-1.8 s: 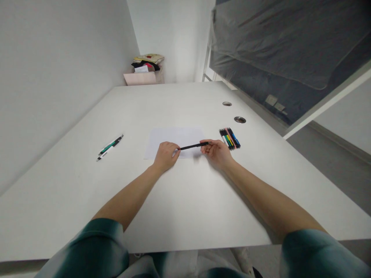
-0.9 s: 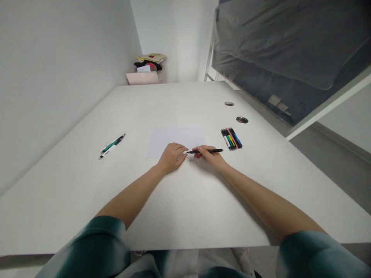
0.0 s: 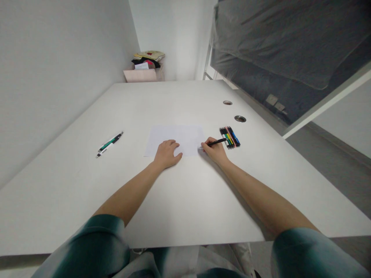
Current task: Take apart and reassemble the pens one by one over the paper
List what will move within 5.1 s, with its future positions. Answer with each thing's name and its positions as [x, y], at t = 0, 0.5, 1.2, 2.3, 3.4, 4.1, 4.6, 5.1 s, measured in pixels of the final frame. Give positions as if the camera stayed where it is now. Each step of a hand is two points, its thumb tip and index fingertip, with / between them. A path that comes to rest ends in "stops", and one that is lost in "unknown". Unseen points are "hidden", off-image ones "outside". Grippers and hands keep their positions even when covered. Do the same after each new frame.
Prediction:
black pen: [213, 143] [212, 144] [203, 148] [196, 143] [204, 141] [221, 134] stops
left hand: [181, 154]/[179, 147] [181, 154]/[178, 147] [187, 153]/[189, 148] [183, 150]/[184, 150] [171, 143]/[171, 142] stops
right hand: [202, 145]/[206, 148] [203, 145]/[206, 149] [190, 151]/[192, 151] [213, 131]/[200, 143] [207, 147]/[209, 150] [223, 142]/[225, 145] [224, 142]/[226, 143] [226, 139]/[226, 140]

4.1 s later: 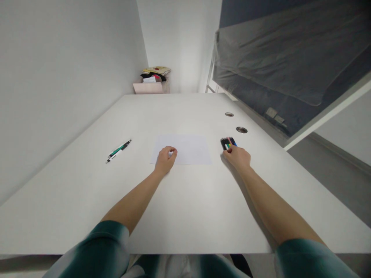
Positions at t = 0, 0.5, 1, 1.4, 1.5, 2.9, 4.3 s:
white pen with black grip: [117, 154] [117, 154] [117, 154] [117, 154] [117, 154] [117, 155] [189, 151]
left hand: [175, 151]/[176, 152] [175, 152]/[176, 153] [175, 152]/[176, 153] [171, 155]/[171, 152] [169, 156]/[170, 152] [123, 152]/[122, 151] [178, 154]/[176, 151]
right hand: [226, 152]/[228, 154] [227, 152]/[228, 153] [229, 149]/[229, 149] [205, 155]/[204, 155] [203, 157]/[201, 155] [204, 157]/[200, 157] [201, 153]/[202, 151]

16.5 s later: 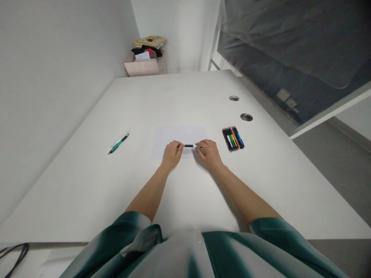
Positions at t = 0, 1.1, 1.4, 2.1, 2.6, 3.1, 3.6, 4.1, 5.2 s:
white pen with black grip: [196, 146] [198, 146] [197, 146] [198, 145] [198, 146] [198, 146] [206, 143] [201, 144] [199, 144]
thin ink refill: hidden hidden hidden hidden hidden hidden [186, 143] [186, 147] [197, 147]
right hand: [197, 148]/[194, 147] [196, 149]/[194, 145] [196, 148]/[193, 146] [197, 148]/[194, 146] [198, 148]/[194, 146] [197, 148]/[194, 147] [205, 146]/[202, 143] [204, 147]/[198, 143] [199, 148]/[196, 148]

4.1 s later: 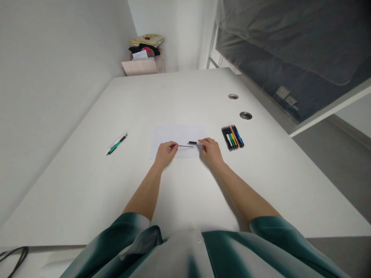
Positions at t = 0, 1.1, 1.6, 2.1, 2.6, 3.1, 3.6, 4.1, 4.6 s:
thin ink refill: [185, 146] [196, 146] [198, 144] stops
left hand: [177, 146]/[178, 148] [180, 149]/[181, 149] [179, 147]/[179, 146] [177, 149]/[178, 147] [172, 146]/[173, 142] [172, 152]/[174, 145] [172, 152]/[173, 144] [179, 157]/[181, 146] [179, 156]/[181, 145]
right hand: [203, 146]/[197, 142] [198, 147]/[195, 147] [198, 146]/[195, 146] [199, 145]/[196, 146] [206, 139]/[203, 139] [207, 147]/[203, 141] [203, 149]/[199, 143] stops

